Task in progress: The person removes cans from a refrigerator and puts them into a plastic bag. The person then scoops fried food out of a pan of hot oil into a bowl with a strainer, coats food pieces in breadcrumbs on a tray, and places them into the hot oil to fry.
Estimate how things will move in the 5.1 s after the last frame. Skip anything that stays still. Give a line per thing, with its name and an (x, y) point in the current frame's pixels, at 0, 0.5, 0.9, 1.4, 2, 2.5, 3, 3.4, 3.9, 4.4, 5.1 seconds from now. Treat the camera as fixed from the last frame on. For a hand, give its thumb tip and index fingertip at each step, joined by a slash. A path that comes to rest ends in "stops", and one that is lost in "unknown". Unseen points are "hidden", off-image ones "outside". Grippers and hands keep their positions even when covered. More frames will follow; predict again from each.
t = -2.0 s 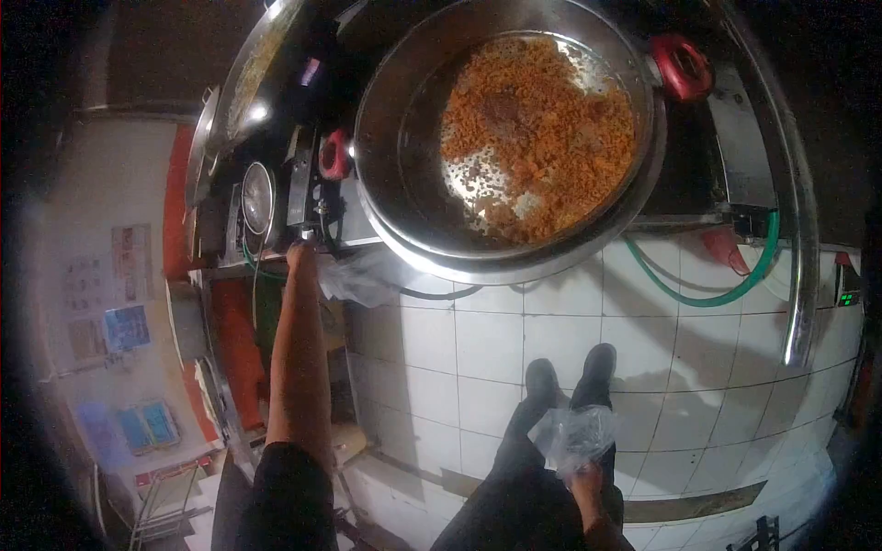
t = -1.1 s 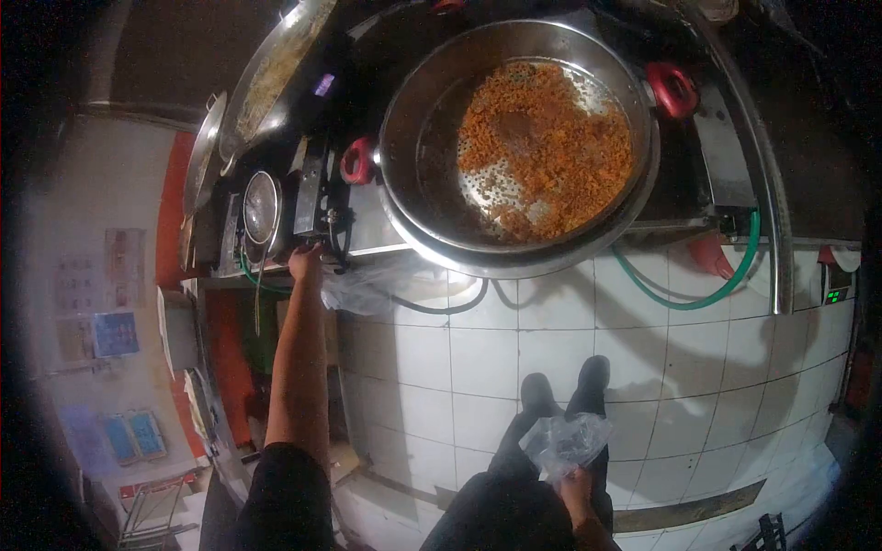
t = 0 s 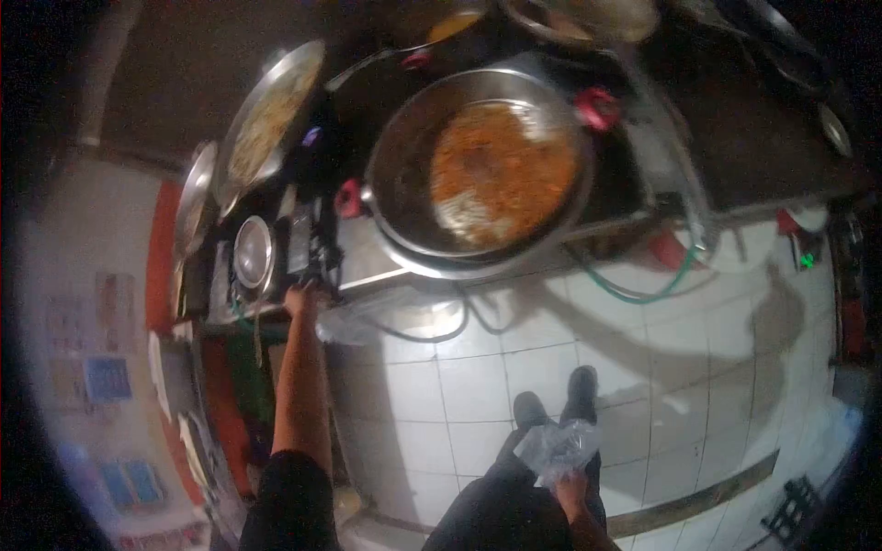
clear plastic bag: (557, 449) (642, 495) outside hidden hidden hidden hidden hidden hidden hidden hidden
left hand: (314, 281)/(303, 289) (606, 477)/(600, 454) unknown
right hand: (558, 471)/(560, 470) (638, 510)/(645, 505) outside unknown

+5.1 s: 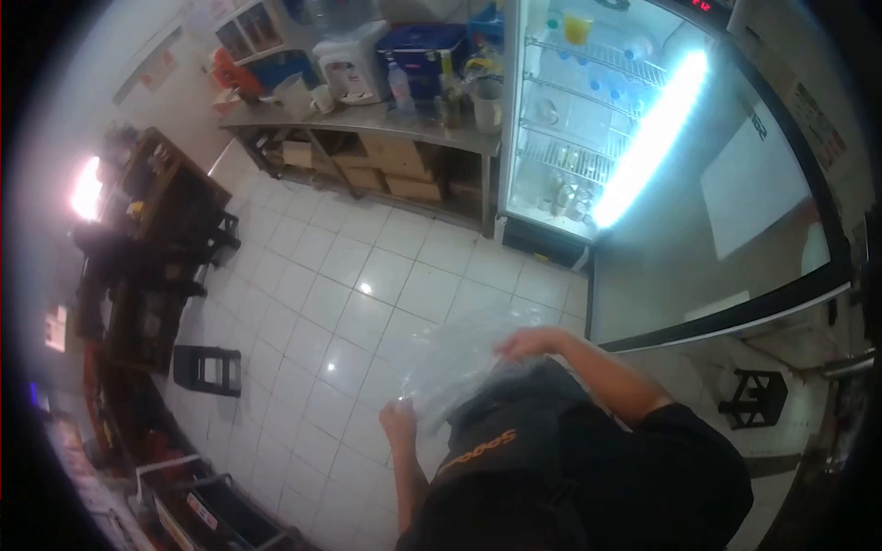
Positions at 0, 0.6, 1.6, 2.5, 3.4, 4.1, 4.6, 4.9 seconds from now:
clear plastic bag: (462, 361) (517, 268) (538, 231) (531, 221) (528, 225) (526, 216) stops
pink-label can: hidden hidden (581, 209) (545, 221) (530, 226) hidden hidden hidden
left hand: (406, 397)/(407, 399) (505, 262)/(493, 279) (517, 228)/(517, 237) (505, 213)/(510, 223) (517, 216)/(518, 212) (501, 208)/(508, 211) stops
right hand: (507, 360)/(494, 349) (582, 243)/(578, 242) (576, 209)/(580, 201) (552, 232)/(548, 228) (526, 230)/(528, 219) (578, 202)/(591, 193) (575, 204)/(585, 197) (575, 205)/(589, 202)

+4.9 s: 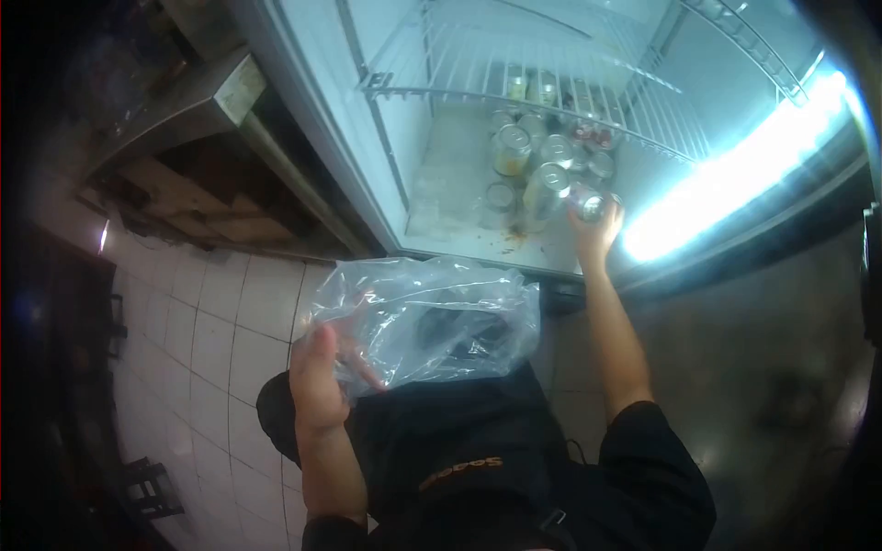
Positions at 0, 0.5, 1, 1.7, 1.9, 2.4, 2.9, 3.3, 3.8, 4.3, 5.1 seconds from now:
clear plastic bag: (425, 320) (422, 308) (424, 318) (408, 324) (409, 319) (409, 321) (402, 318) (404, 318) (404, 323) (412, 318) (396, 328)
pink-label can: hidden hidden hidden (478, 324) (481, 314) (479, 305) (457, 307) (482, 308) (474, 315) (484, 310) hidden
pink-label can: (588, 207) (549, 278) (448, 307) (424, 315) (423, 309) (434, 303) (417, 313) (428, 310) (441, 306) (450, 297) hidden
pink-label can: (611, 201) (611, 201) (611, 201) (593, 212) (556, 254) (367, 316) (333, 319) (335, 323) (337, 327) (358, 315) (388, 318)
yellow-label can: (546, 191) (546, 191) (546, 191) (546, 191) (546, 191) (546, 191) (523, 233) (388, 325) (399, 329) (407, 325) (407, 337)
yellow-label can: (555, 152) (555, 152) (555, 152) (555, 152) (555, 152) (555, 152) (555, 152) (555, 152) (551, 155) (549, 217) (437, 288)
left hand: (316, 327)/(357, 306) (334, 323)/(369, 289) (314, 328)/(346, 294) (313, 333)/(346, 327) (324, 334)/(359, 318) (300, 328)/(336, 303) (305, 327)/(339, 298) (309, 321)/(343, 320) (301, 318)/(332, 293) (308, 315)/(339, 299) (308, 322)/(332, 296)
right hand: (570, 208)/(603, 195) (552, 306)/(552, 248) (492, 268)/(482, 255) (582, 211)/(608, 195) (557, 272)/(582, 238) (489, 249)/(494, 229) (520, 262)/(524, 207) (386, 342)/(383, 290) (536, 166)/(563, 132) (556, 226)/(538, 196) (421, 324)/(434, 263)

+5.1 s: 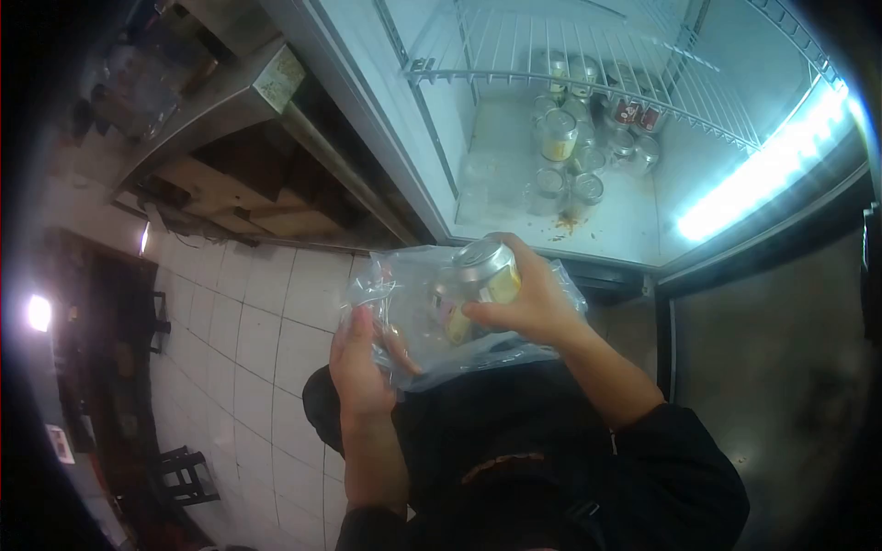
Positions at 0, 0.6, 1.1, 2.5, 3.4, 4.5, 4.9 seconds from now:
pink-label can: hidden hidden (553, 300) (513, 294) (515, 281) (522, 286) (533, 288)
pink-label can: (441, 300) (437, 303) (434, 303) (419, 298) hidden hidden hidden
yellow-label can: (459, 324) (454, 329) (458, 315) (441, 309) hidden hidden hidden
yellow-label can: (489, 273) (476, 283) (593, 210) hidden (599, 202) (633, 201) (622, 197)
yellow-label can: (557, 136) (557, 136) (557, 136) (571, 134) (448, 312) (457, 304) (463, 305)
right hand: (474, 310)/(486, 248) (462, 321)/(475, 257) (575, 231)/(593, 188) (573, 146)/(588, 115) (456, 342)/(437, 290) (619, 209)/(656, 191) (608, 205)/(639, 175)

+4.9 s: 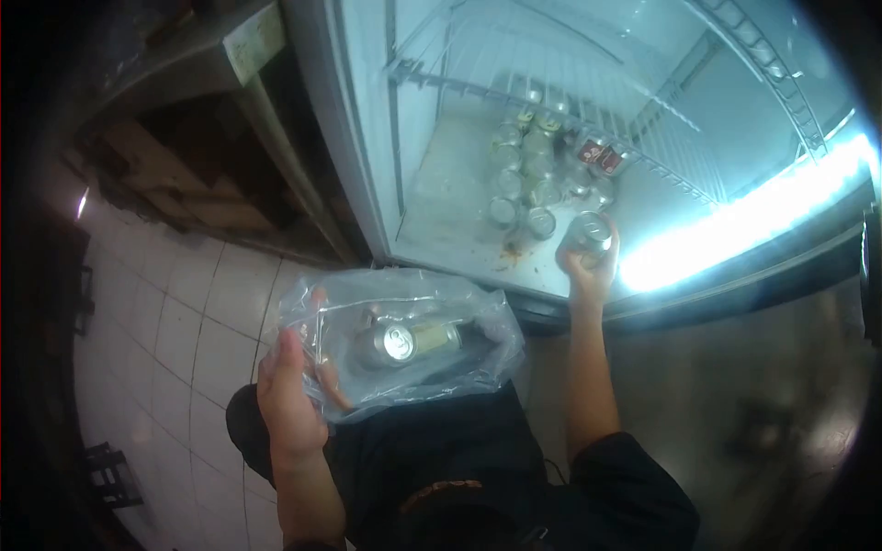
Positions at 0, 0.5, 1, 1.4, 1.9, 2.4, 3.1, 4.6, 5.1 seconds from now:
clear plastic bag: (400, 339) (414, 354) (391, 384) (313, 311) (303, 325) (297, 343) (299, 354) hidden hidden
yellow-label can: (586, 241) (509, 172) (165, 45) hidden hidden hidden outside (164, 17) (164, 17)
yellow-label can: (415, 342) (425, 358) (389, 397) hidden hidden hidden hidden hidden hidden
left hand: (282, 332)/(320, 306) (285, 336)/(321, 319) (291, 334)/(331, 323) (308, 324)/(347, 327) (292, 329)/(339, 346) (290, 353)/(336, 351) (288, 362)/(337, 353) unknown
right hand: (566, 246)/(600, 219) (466, 219)/(520, 122) (152, 168)/outside unknown

